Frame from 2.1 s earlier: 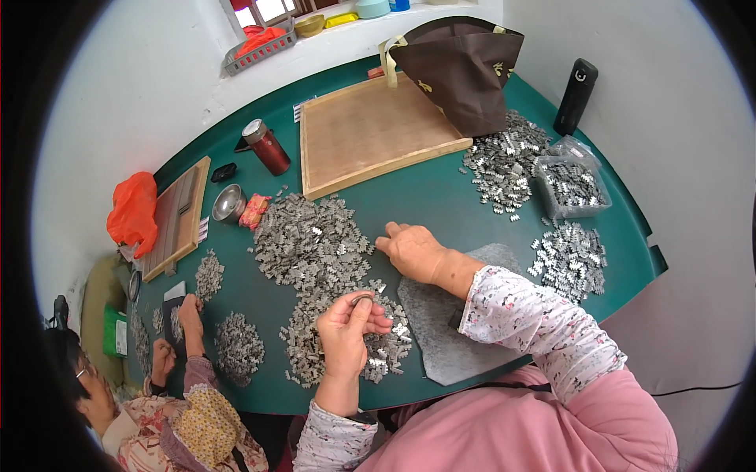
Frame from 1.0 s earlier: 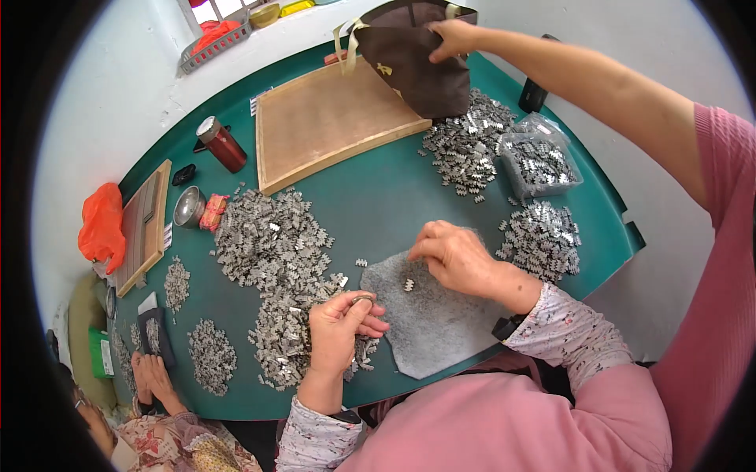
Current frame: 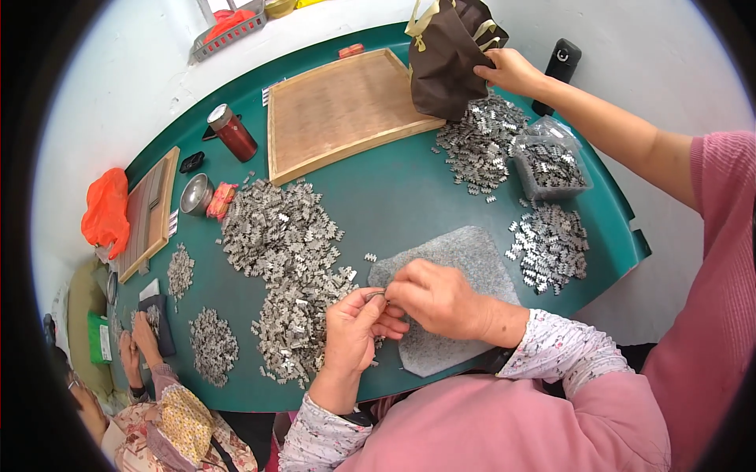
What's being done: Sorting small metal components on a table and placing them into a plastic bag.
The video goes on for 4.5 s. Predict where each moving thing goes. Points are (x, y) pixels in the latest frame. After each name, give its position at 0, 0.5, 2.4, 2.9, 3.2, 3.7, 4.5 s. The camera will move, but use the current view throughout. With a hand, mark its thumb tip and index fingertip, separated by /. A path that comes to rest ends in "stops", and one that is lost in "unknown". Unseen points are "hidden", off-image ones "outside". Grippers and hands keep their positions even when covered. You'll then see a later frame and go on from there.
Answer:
metal watch band segment: (377, 296) (379, 313) (379, 329) (373, 346) (381, 361) (369, 376) (365, 357)
left hand: (379, 295)/(389, 293) (382, 314)/(390, 309) (374, 334)/(382, 330) (374, 349)/(383, 342) (385, 361)/(392, 352) (371, 373)/(382, 369) (368, 359)/(378, 354)
right hand: (398, 296)/(396, 289) (393, 314)/(393, 304) (396, 329)/(396, 322) (393, 344)/(392, 335) (399, 357)/(394, 348) (433, 321)/(424, 273) (370, 261)/(365, 255)

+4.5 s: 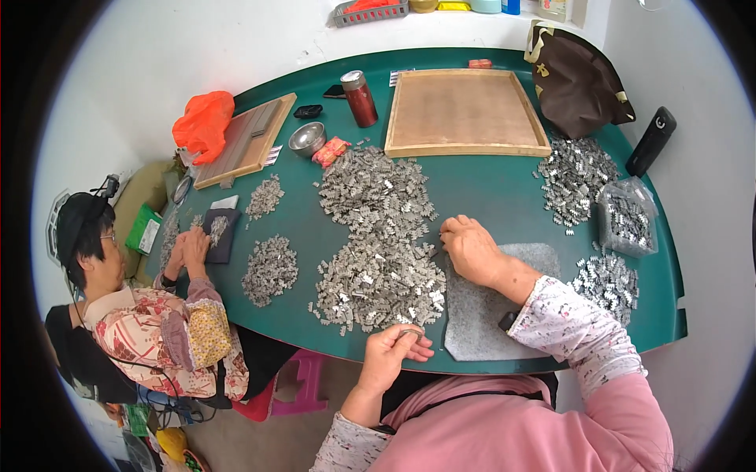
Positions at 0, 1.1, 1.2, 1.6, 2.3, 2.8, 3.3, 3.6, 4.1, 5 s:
metal watch band segment: (410, 330) (421, 327) (425, 321) (460, 315) (481, 297) (484, 292) (482, 292) (481, 290) (483, 294) (485, 297)
small metal link: (444, 235) hidden hidden (475, 320) hidden hidden hidden hidden hidden hidden
left hand: (413, 333)/(423, 333) (422, 330)/(432, 333) (426, 323)/(438, 326) (459, 316)/(474, 313) (484, 301)/(486, 292) (486, 294)/(492, 291) (482, 294)/(484, 291) (481, 293)/(488, 295) (482, 296)/(491, 299) (486, 301)/(495, 303)
right hand: (449, 249)/(446, 243) (466, 309)/(459, 281) (462, 317)/(457, 292) (474, 322)/(475, 313) (494, 300)/(495, 295) (496, 295)/(502, 292) (493, 296)/(499, 293) (493, 297)/(497, 292) (492, 302)/(496, 294) (497, 309)/(501, 303)

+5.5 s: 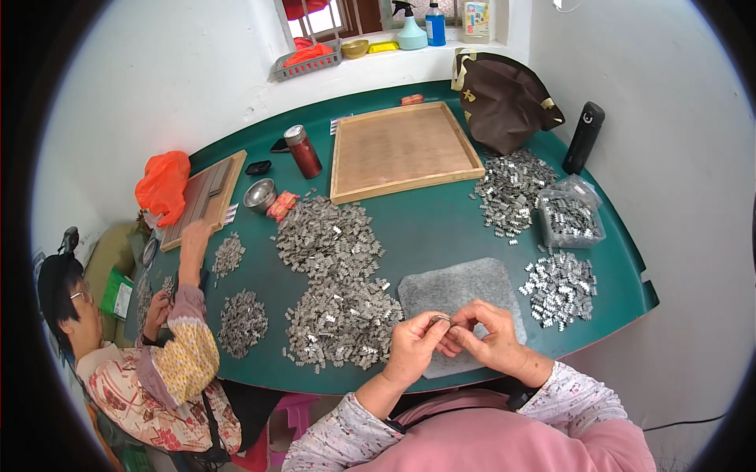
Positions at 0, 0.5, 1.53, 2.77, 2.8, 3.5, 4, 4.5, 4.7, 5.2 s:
metal watch band segment: (439, 319) (446, 320) (441, 320) (453, 330) (452, 332) (451, 334) (444, 330) stops
left hand: (444, 322)/(453, 322) (451, 324)/(460, 325) (445, 326)/(453, 325) (455, 334)/(466, 332) (456, 334)/(466, 333) (453, 337)/(463, 334) (446, 334)/(454, 332) stops
right hand: (454, 330)/(457, 321) (459, 333)/(464, 325) (551, 390)/(536, 383) (467, 335)/(467, 330) (466, 336)/(466, 331) (465, 341)/(464, 333) (465, 336)/(464, 326) (475, 333)/(473, 325) (475, 335)/(474, 326) (486, 337)/(483, 332)

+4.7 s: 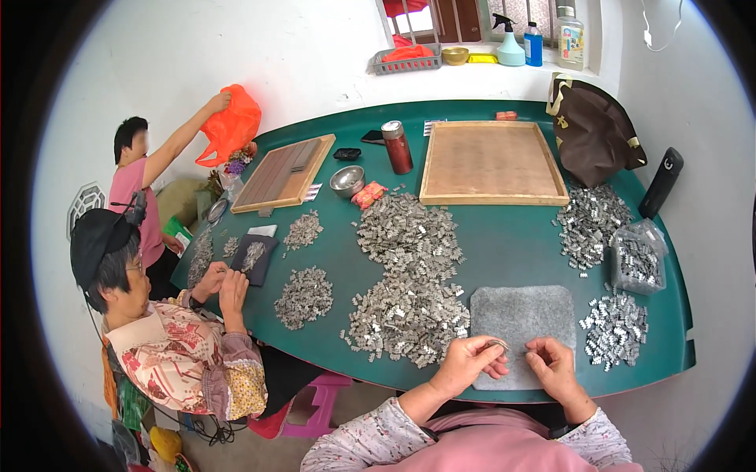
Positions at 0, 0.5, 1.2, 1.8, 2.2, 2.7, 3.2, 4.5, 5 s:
metal watch band segment: (497, 342) (500, 346) (514, 354) (515, 354) (517, 355) (517, 355) (512, 349) (507, 349) (503, 347)
left hand: (499, 347)/(506, 348) (503, 350)/(510, 351) (516, 359)/(522, 360) (515, 358)/(522, 360) (517, 360)/(524, 361) (515, 361)/(523, 362) (510, 353)/(517, 355) (509, 354)/(515, 353) (504, 352)/(511, 352)
right hand: (528, 357)/(529, 349) (539, 361)/(538, 355) outside outside outside outside (558, 383)/(557, 373) (521, 348)/(523, 342) unknown

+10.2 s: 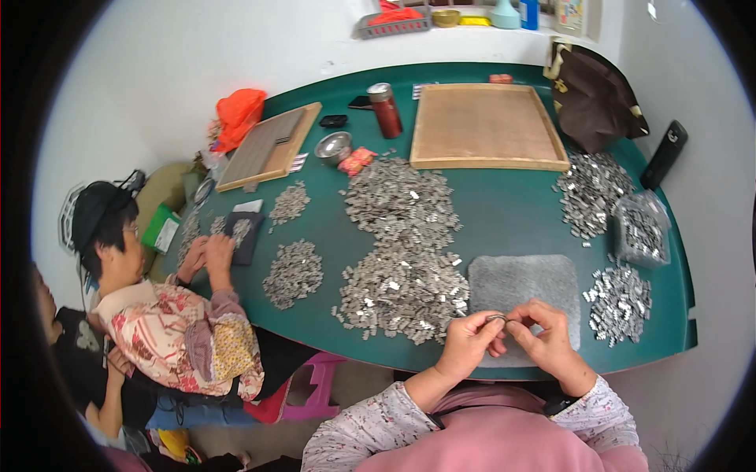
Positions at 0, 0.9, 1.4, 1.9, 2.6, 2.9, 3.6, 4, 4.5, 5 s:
metal watch band segment: (497, 317) (488, 338) (454, 354) (478, 352) (470, 330) (472, 334) (447, 330) (450, 334) (455, 331) (471, 326)
left hand: (499, 321)/(507, 318) (490, 342)/(499, 338) (457, 357)/(467, 354) (481, 356)/(491, 354) (472, 334)/(483, 332) (472, 338)/(482, 337) (447, 334)/(457, 332) (451, 338)/(461, 336) (457, 335)/(467, 332) (474, 331)/(483, 331)
right hand: (512, 325)/(513, 319) (504, 336)/(512, 298) (511, 329)/(519, 292) (510, 331)/(520, 297) (510, 332)/(518, 298) (510, 330)/(519, 296) (508, 332)/(520, 294) (449, 288)/(454, 254) (454, 302)/(450, 265) (531, 340)/(542, 303)

